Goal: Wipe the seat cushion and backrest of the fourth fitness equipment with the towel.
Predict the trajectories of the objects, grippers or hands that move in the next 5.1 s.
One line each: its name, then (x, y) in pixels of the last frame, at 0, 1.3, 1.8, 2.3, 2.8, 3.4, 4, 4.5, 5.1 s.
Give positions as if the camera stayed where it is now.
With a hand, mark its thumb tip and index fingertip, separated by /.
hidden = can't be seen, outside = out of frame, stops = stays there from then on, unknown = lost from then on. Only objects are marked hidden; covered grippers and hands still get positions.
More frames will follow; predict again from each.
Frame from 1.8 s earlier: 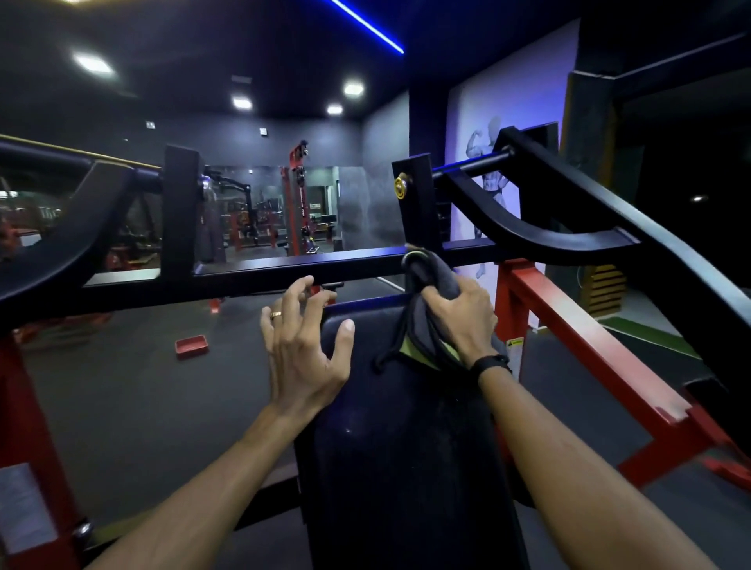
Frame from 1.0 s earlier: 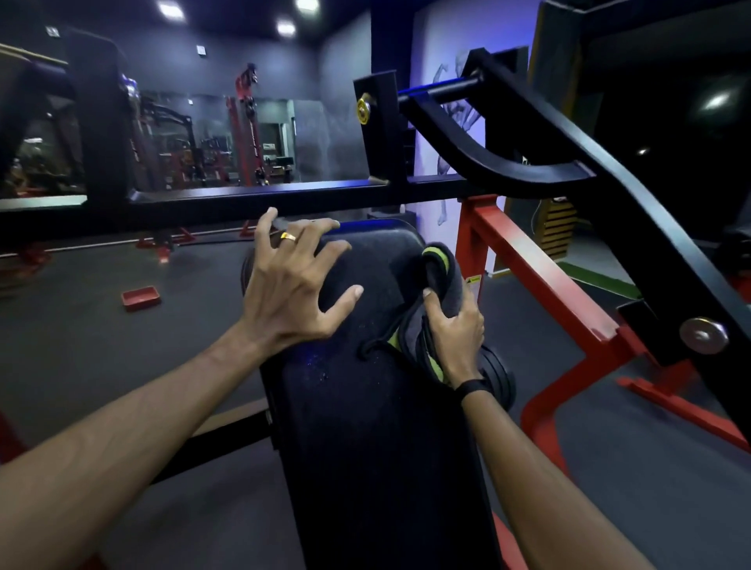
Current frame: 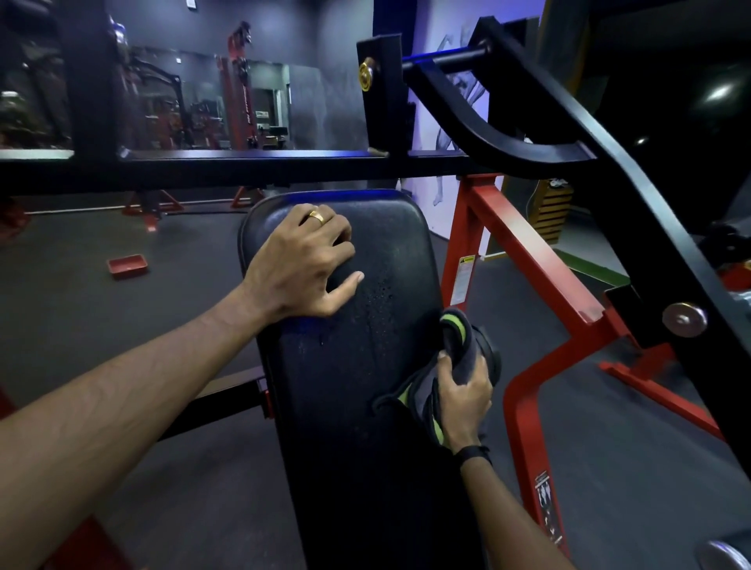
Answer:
grey towel with green trim: (446, 376) (450, 389) (415, 240) (430, 308) (422, 346) (400, 245) (403, 246) stops
left hand: (361, 270)/(336, 256) (346, 258)/(334, 256) (327, 210)/(301, 175) (311, 203)/(290, 173) (320, 210)/(309, 206) (318, 209)/(303, 194) (317, 221)/(301, 227) stops
right hand: (448, 352)/(459, 345) (450, 367)/(459, 359) (393, 211)/(418, 198) (411, 280)/(433, 258) (386, 333)/(402, 306) (367, 227)/(388, 202) (369, 229)/(391, 206) stops

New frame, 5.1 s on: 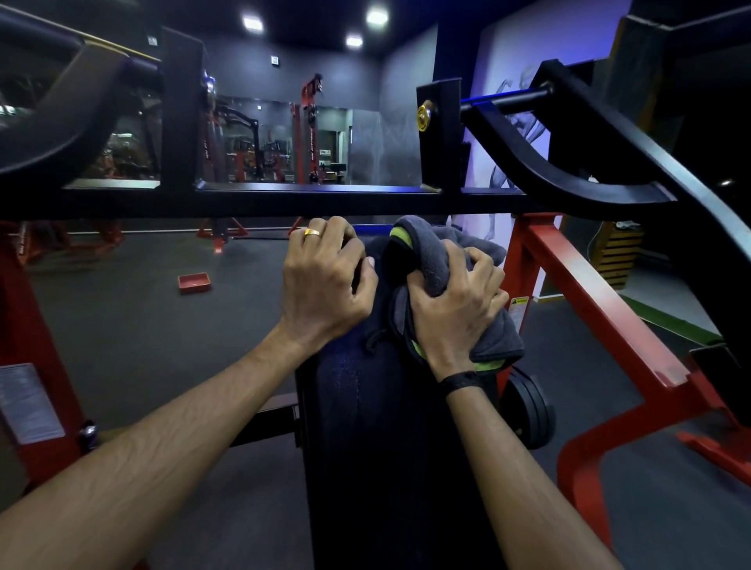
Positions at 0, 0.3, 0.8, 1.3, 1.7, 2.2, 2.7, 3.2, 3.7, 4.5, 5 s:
grey towel with green trim: (453, 289) (452, 311) (447, 283) (460, 359) (388, 255) (327, 285) (356, 549) (373, 254) (423, 384) (444, 364) (476, 298)
left hand: (364, 257)/(348, 261) (364, 256)/(348, 263) (346, 237)/(341, 220) (319, 225)/(314, 204) (286, 215)/(283, 202) (195, 307)/(205, 302) (272, 417)/(269, 391) (272, 295)/(269, 264) (336, 302)/(324, 256) (386, 338)/(396, 289) (390, 349)/(397, 308)
right hand: (416, 271)/(441, 248) (418, 299)/(442, 272) (423, 252)/(449, 234) (419, 341)/(440, 308) (337, 244)/(357, 219) (255, 317)/(279, 304) outside/(299, 550) (326, 236)/(340, 210) (382, 374)/(392, 329) (404, 358)/(416, 313) (464, 276)/(493, 253)

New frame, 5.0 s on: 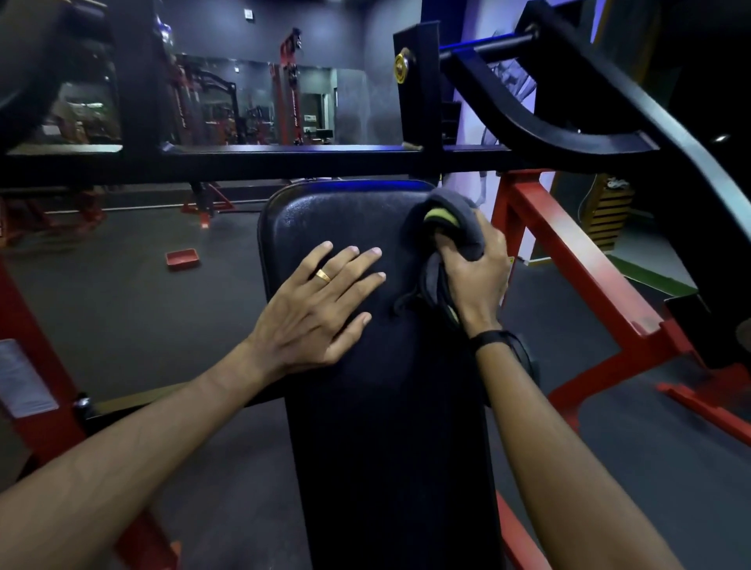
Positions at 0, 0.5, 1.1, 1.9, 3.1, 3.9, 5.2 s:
grey towel with green trim: (452, 253) (484, 396) (385, 194) (341, 390) (441, 268) (456, 262) (451, 254)
left hand: (366, 305)/(372, 265) (365, 305)/(366, 264) (318, 265)/(267, 208) (277, 385)/(243, 328) (296, 266)/(264, 212) (352, 280)/(319, 219) (387, 328)/(374, 280)
right hand: (440, 231)/(469, 206) (476, 369)/(487, 357) (330, 181)/(340, 157) (280, 423)/(280, 393) (411, 262)/(426, 223) (440, 250)/(455, 215) (440, 215)/(459, 207)

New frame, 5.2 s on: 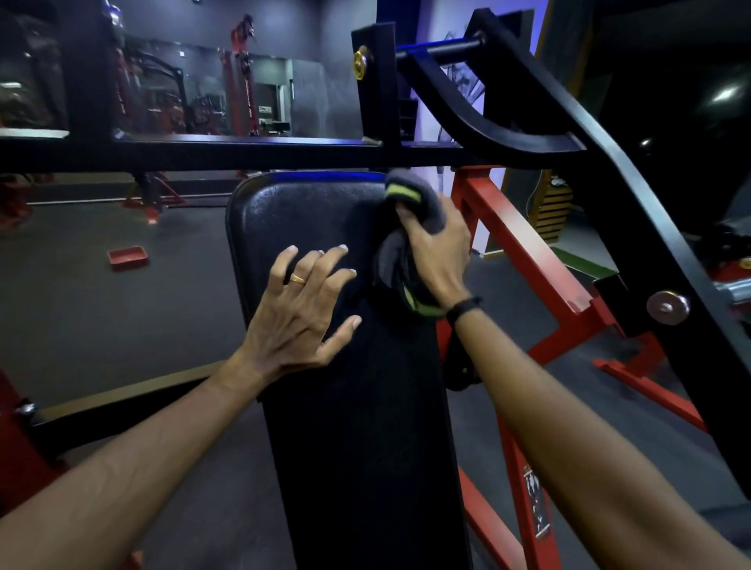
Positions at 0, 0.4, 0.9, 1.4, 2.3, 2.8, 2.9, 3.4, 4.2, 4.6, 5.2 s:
grey towel with green trim: (411, 241) (415, 279) (447, 423) (413, 263) (429, 468) (395, 263) (405, 337) (423, 305) (409, 282) (425, 323) (426, 304)
left hand: (354, 308)/(341, 264) (365, 343)/(342, 311) (369, 362)/(344, 323) (372, 347)/(348, 304) (373, 335)/(352, 289) (364, 322)/(343, 279) (366, 324)/(345, 280) (364, 320)/(343, 277) (343, 308)/(320, 318) (339, 309)/(320, 317) (338, 294)/(325, 255)
right hand: (400, 204)/(416, 198) (405, 262)/(431, 243) (443, 407)/(451, 410) (402, 241)/(433, 229) (409, 465)/(428, 433) (374, 268)/(395, 239) (388, 346)/(400, 315) (415, 286)/(439, 267) (390, 262)/(415, 241) (411, 305)/(431, 286) (409, 280)/(433, 270)

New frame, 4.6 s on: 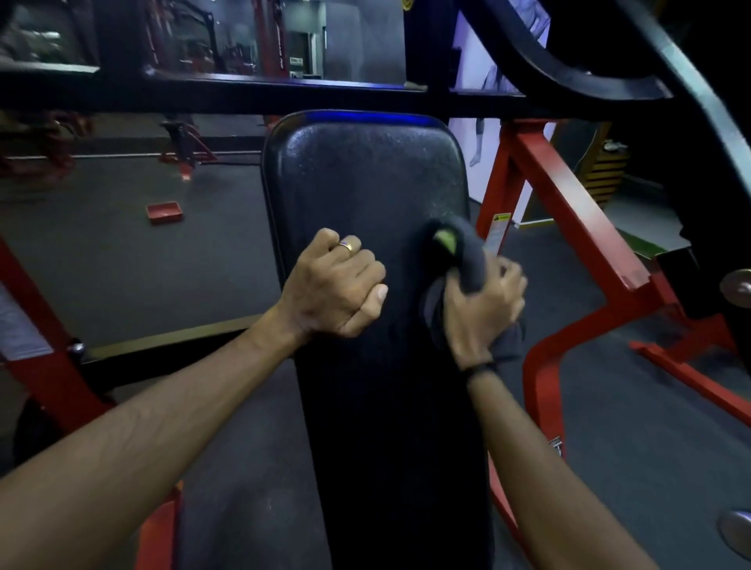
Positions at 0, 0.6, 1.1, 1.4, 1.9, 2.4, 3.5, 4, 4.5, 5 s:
grey towel with green trim: (467, 288) (470, 268) (426, 441) (401, 204) (391, 376) (381, 339) (359, 506) (314, 251) (333, 429) (419, 372)
left hand: (380, 266)/(357, 274) (379, 250)/(366, 207) (391, 274)/(382, 223) (343, 248)/(328, 200) (346, 256)/(314, 200) (311, 339)/(284, 275) (279, 427)/(270, 384) (196, 325)/(220, 318) (228, 397)/(256, 399) (357, 342)/(344, 284)
right hand: (454, 268)/(477, 248) (454, 240)/(480, 231) (399, 435)/(417, 408) (379, 183)/(406, 163) (361, 369)/(378, 344) (343, 329)/(370, 297) (330, 528)/(325, 476) (265, 286)/(264, 256) (302, 475)/(292, 440) (384, 379)/(395, 336)

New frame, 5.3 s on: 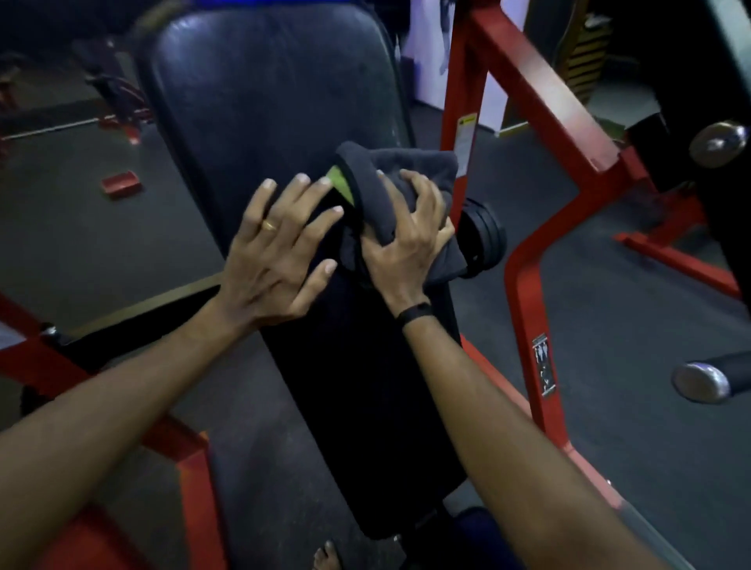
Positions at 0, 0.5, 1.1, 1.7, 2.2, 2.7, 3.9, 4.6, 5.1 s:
grey towel with green trim: (397, 209) (443, 307) (435, 214) (471, 372) (424, 217) (463, 377) (434, 399) (366, 333) (399, 415)
left hand: (331, 248)/(326, 195) (352, 296)/(353, 244) (354, 301)/(346, 255) (351, 300)/(338, 273) (353, 301)/(337, 271) (354, 302)/(337, 271) (350, 300)/(334, 258) (342, 310)/(332, 249) (354, 300)/(331, 262)
right hand: (362, 215)/(383, 177) (426, 309)/(455, 284) (427, 195)/(430, 218) (475, 351)/(472, 368) (418, 201)/(437, 206) (459, 358)/(472, 369) (427, 383)/(458, 390) (343, 334)/(374, 302) (377, 401)/(412, 390)

